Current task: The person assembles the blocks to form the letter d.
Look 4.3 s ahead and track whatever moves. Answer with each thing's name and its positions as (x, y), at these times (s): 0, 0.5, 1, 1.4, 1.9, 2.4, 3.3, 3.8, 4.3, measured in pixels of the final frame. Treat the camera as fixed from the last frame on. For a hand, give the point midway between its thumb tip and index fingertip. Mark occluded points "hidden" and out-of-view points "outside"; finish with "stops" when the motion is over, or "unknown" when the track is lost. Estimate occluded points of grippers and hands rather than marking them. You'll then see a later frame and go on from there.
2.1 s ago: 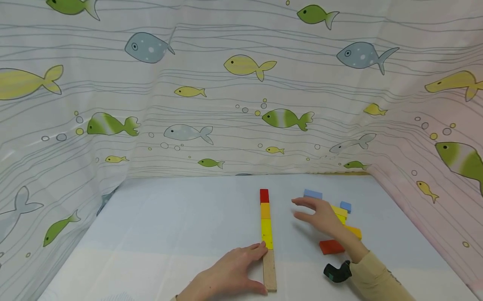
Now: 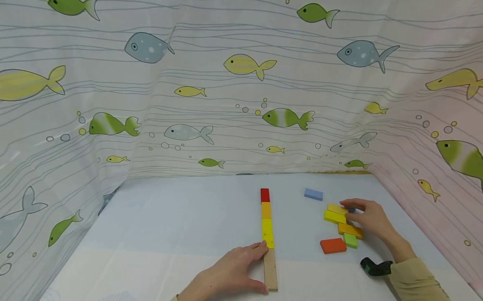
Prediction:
pale yellow wooden block: (337, 209) (338, 209) (338, 208) (338, 209) (338, 208) (337, 208) (327, 203) (305, 205) (277, 207)
right hand: (339, 211) (340, 212) (340, 213) (340, 213) (340, 213) (341, 210) (330, 205) (307, 207) (278, 208)

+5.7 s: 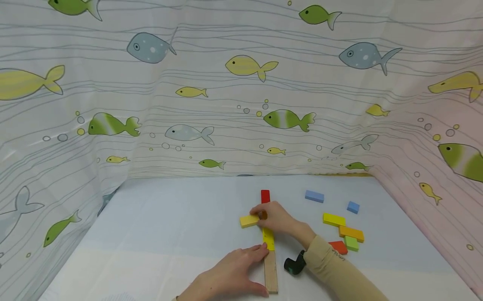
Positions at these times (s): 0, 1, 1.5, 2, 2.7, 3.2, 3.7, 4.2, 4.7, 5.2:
right hand: (249, 220) (250, 221) (251, 221) (252, 220) (251, 220) (254, 220) (270, 226) (297, 221) (317, 216) (326, 217)

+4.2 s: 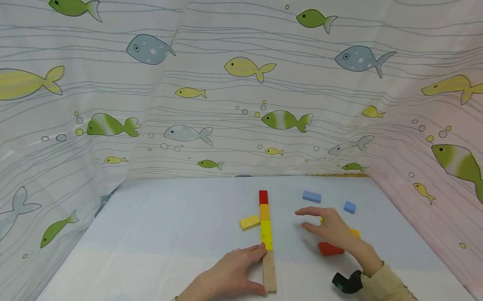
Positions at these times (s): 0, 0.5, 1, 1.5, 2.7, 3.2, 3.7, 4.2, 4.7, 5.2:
bright yellow wooden block: (321, 219) (321, 219) (321, 219) (333, 220) (332, 220) (328, 220) (323, 219) (319, 220) (317, 220) (308, 219)
right hand: (295, 221) (315, 216) (323, 216) (325, 219) (326, 221) (323, 221) (318, 219) (314, 219) (312, 219) (304, 218)

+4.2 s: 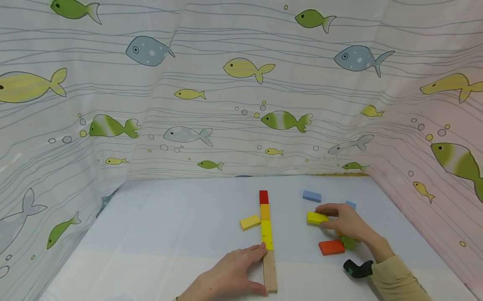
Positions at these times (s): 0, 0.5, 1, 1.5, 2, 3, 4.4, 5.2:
bright yellow wooden block: (318, 219) (316, 218) (307, 218) (288, 216) (267, 221) (250, 230) (240, 228) (233, 233)
right hand: (314, 219) (312, 219) (304, 218) (284, 217) (262, 220) (247, 224) (237, 229) (231, 231)

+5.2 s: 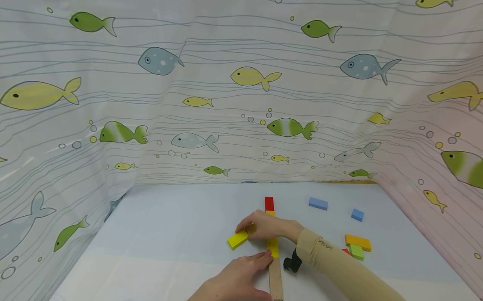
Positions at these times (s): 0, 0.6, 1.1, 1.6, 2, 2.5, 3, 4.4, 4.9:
left hand: (272, 280) (272, 280) (271, 280) (271, 279) (272, 281) (272, 281) (272, 280) (264, 266) (237, 239)
right hand: (237, 237) (237, 237) (236, 235) (243, 225) (267, 219) (291, 223) (313, 224) (331, 222) (339, 226)

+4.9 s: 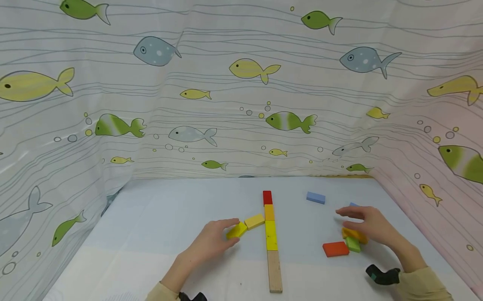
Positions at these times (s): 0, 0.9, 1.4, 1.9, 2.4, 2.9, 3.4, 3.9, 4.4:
orange wooden block: (355, 235) (353, 234) (353, 234) (345, 228) (339, 227) (335, 229) (332, 228) (329, 230) (327, 229)
right hand: (336, 220) (348, 231) (348, 231) (340, 227) (334, 226) (330, 228) (326, 227) (325, 231) (323, 230)

